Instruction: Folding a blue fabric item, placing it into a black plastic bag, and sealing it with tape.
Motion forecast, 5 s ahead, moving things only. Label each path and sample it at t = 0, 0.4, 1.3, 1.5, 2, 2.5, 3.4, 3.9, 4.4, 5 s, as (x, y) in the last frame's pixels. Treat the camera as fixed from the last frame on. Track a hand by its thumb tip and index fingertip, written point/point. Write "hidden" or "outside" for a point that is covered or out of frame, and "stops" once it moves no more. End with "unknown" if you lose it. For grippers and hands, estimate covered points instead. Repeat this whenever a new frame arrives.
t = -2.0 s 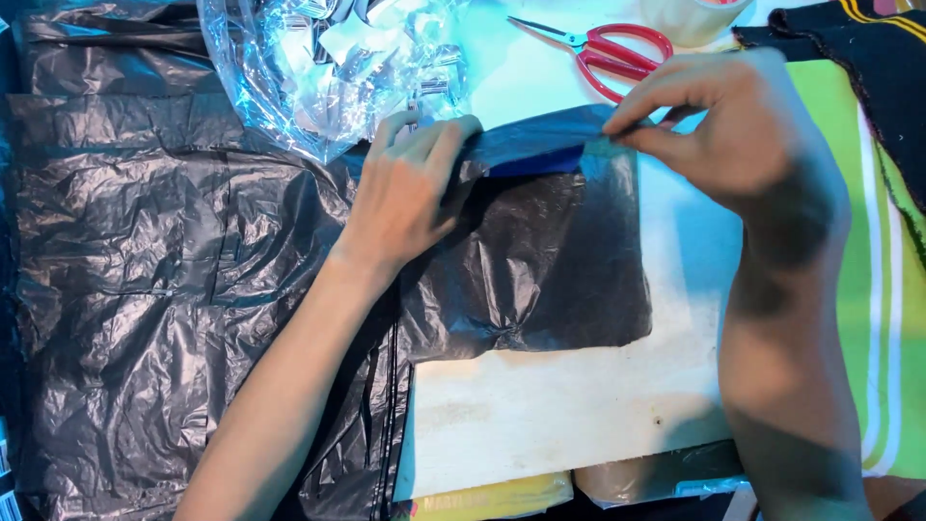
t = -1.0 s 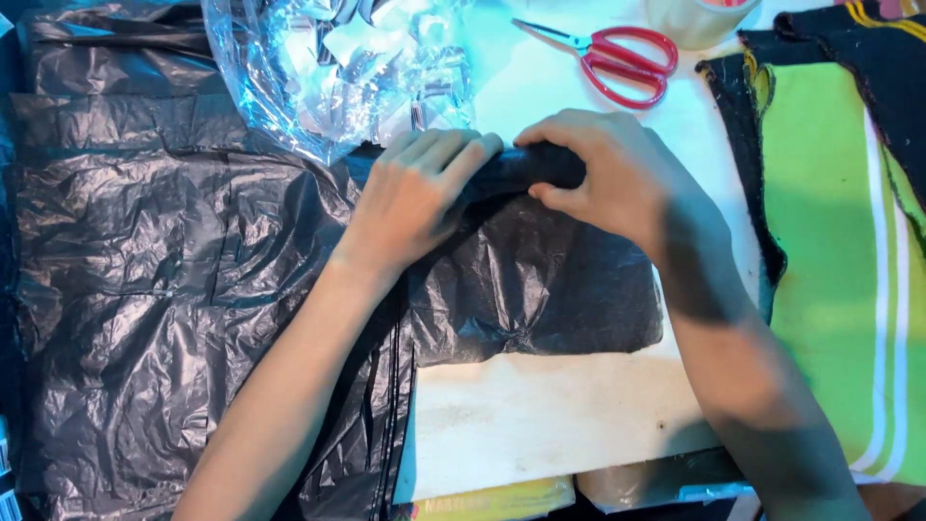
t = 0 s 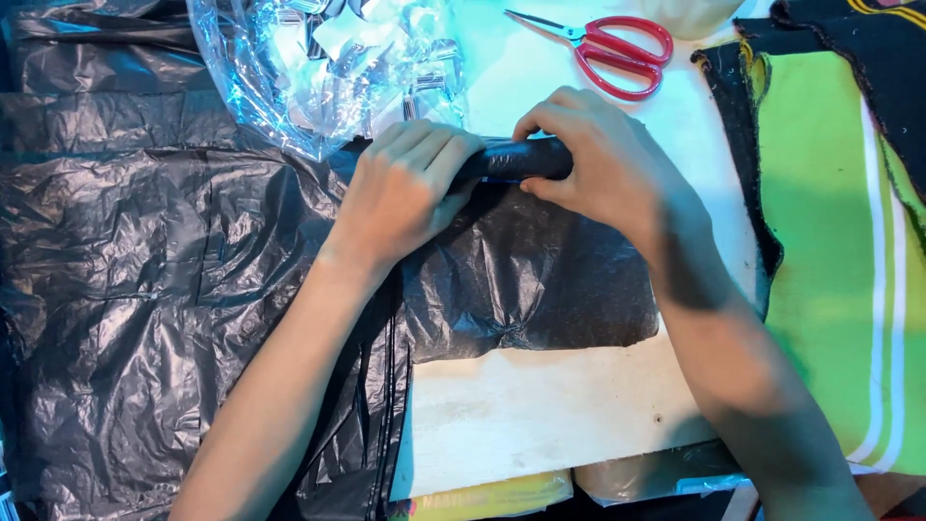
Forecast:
blue fabric item with white stripes: (503, 181) (506, 172) (502, 168) (501, 165) (504, 162) (502, 162) (499, 159) (490, 166) (477, 163) hidden
left hand: (468, 180)/(479, 144) (462, 174)/(474, 133) (451, 150)/(462, 122) (453, 138)/(467, 110) (457, 143)/(466, 114) (470, 156)/(462, 115) (462, 125)/(459, 104) (469, 136)/(451, 145) (459, 134)/(436, 143) (495, 188)/(459, 157)
right hand: (527, 184)/(519, 143) (547, 176)/(533, 133) (548, 166)/(539, 118) (555, 168)/(549, 109) (598, 140)/(597, 74) (535, 150)/(538, 106) (525, 175)/(526, 83) (485, 169)/(512, 96) (499, 162)/(507, 107) (509, 160)/(519, 111)

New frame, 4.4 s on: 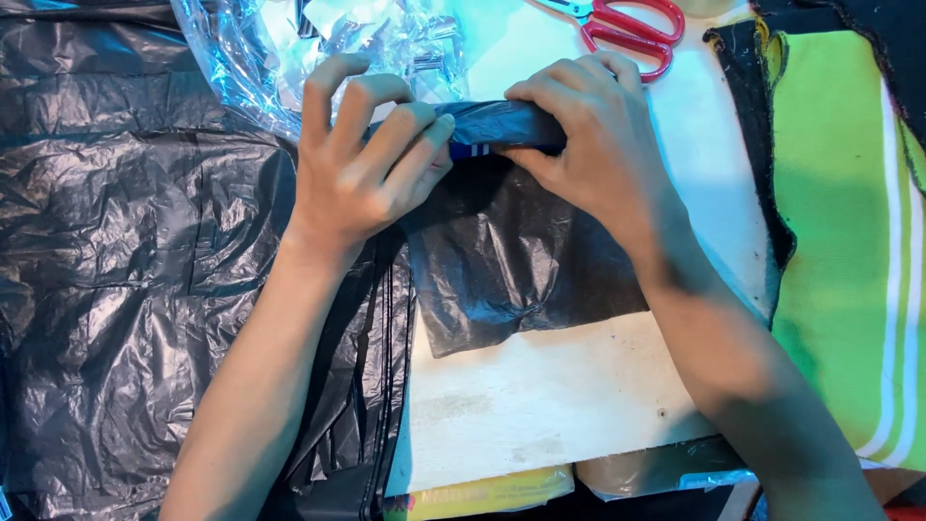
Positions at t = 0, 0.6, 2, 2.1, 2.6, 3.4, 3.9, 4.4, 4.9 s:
small black plastic bag: (518, 226) (520, 222) (522, 226) (521, 226) (520, 220) (520, 225) (520, 246) (497, 122) (498, 143)
left hand: (457, 117)/(433, 126) (496, 175)/(458, 143) (469, 146)/(480, 113) (471, 138)/(479, 115) (481, 140)/(479, 141) (466, 173)/(409, 197) (465, 155)/(420, 166) (445, 100)/(369, 41) (417, 91)/(346, 31)
right hand: (500, 148)/(509, 90) (510, 146)/(522, 94) (517, 156)/(509, 89) (526, 152)/(517, 109) (513, 177)/(502, 110) (509, 151)/(523, 129) (522, 203)/(535, 188) (571, 75)/(573, 17) (548, 132)/(554, 89)

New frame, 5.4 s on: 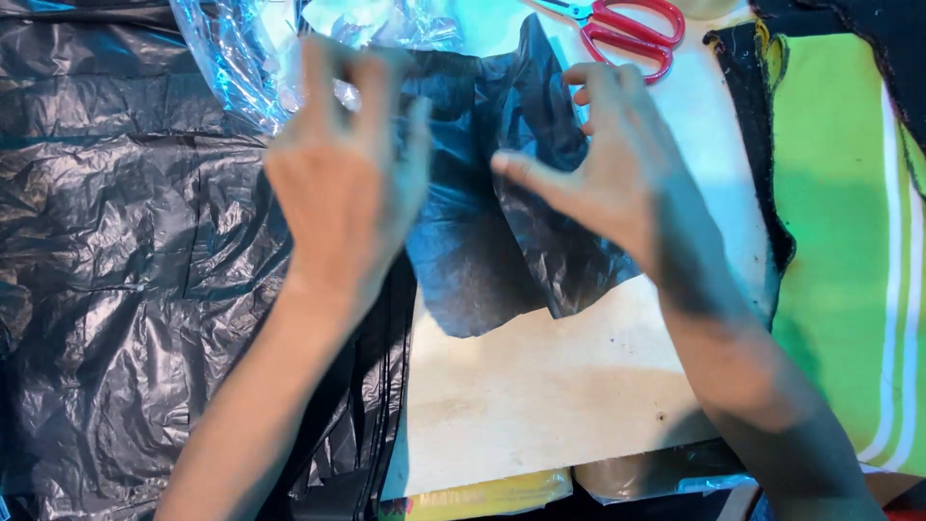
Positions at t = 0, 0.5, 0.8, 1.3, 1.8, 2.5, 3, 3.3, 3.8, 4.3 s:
small black plastic bag: (495, 188) (504, 201) (499, 193) (500, 193) (510, 195) (516, 190) (511, 201) (503, 217) (508, 198) (509, 162)
left hand: (416, 86)/(394, 74) (483, 216)/(517, 147) (479, 214)/(496, 157) (473, 213)/(502, 160) (473, 213)/(525, 146) (487, 215)/(518, 137) (523, 130)/(528, 99) (539, 108)/(527, 152) (526, 114)/(508, 148) (486, 115)/(490, 91)
right hand: (502, 165)/(563, 79) (513, 202)/(569, 70) (510, 197)/(576, 66) (519, 178)/(575, 85) (548, 145)/(585, 92) (556, 142)/(578, 89) (546, 155)/(578, 93) (534, 155)/(562, 94) (534, 161)/(537, 83) (534, 99)/(523, 77)

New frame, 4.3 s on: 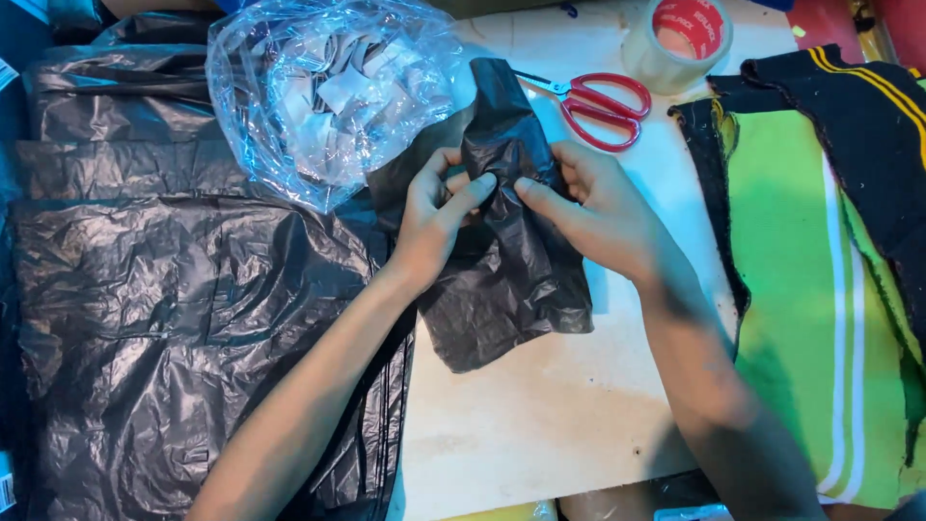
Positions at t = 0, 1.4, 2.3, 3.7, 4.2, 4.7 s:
small black plastic bag: (499, 224) (537, 168) (562, 153) (525, 248) (521, 207) (517, 201)
left hand: (480, 183)/(484, 162) (551, 286)/(524, 299) (545, 268)/(545, 253) (447, 151)/(446, 119) (470, 156)/(481, 160) (513, 188)/(471, 153)
right hand: (520, 179)/(511, 157) (583, 124)/(581, 99) (631, 124)/(616, 117) (542, 201)/(520, 161) (542, 179)/(540, 134) (529, 178)/(536, 122)

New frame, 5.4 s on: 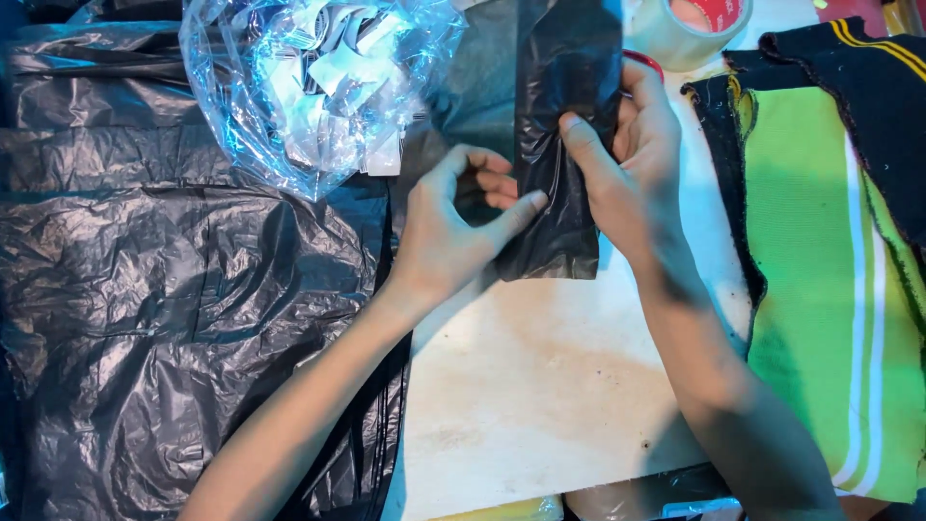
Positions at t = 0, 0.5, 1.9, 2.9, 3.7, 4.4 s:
left hand: (539, 200)/(508, 175) (544, 200)/(526, 173) (526, 179)/(512, 134) (558, 244)/(566, 234) (551, 222)/(521, 242) (541, 255)/(505, 263)
right hand: (565, 116)/(589, 64) (586, 102)/(600, 60) (528, 157)/(521, 131) (591, 98)/(583, 79) (583, 108)/(579, 66) (559, 128)/(558, 87)

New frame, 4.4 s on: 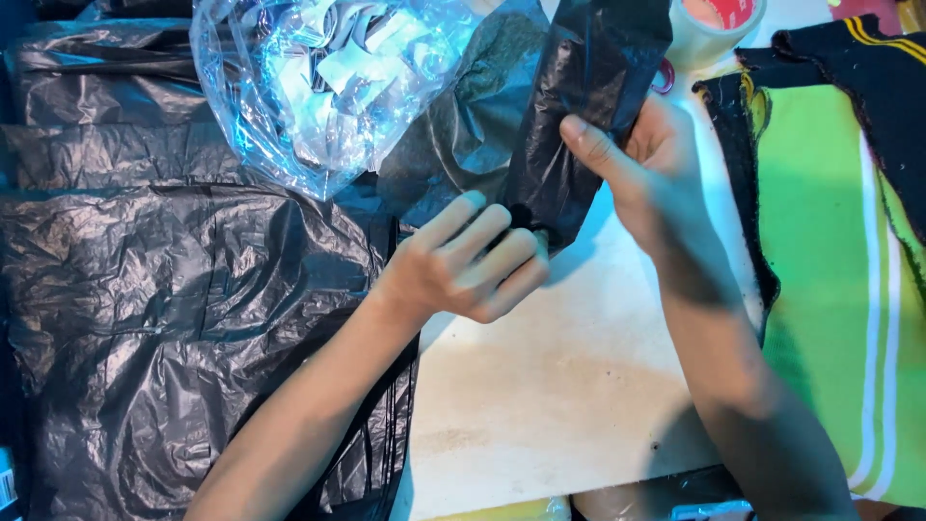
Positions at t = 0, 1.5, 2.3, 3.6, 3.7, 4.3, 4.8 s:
small black plastic bag: (553, 123) (507, 233) (520, 260) (525, 285) (526, 293) (528, 290) (532, 310)
left hand: (550, 255)/(512, 263) (419, 234)/(410, 152) (392, 250)/(461, 222) (480, 186)/(462, 146) (487, 182)/(481, 144) (487, 308)/(500, 238) (483, 325)/(494, 257)
right hand: (568, 124)/(568, 83) (540, 210)/(549, 194) (518, 242)/(523, 157) (516, 264)/(540, 273) (516, 267)/(529, 273) (551, 258)/(563, 266) (549, 263)/(562, 252)

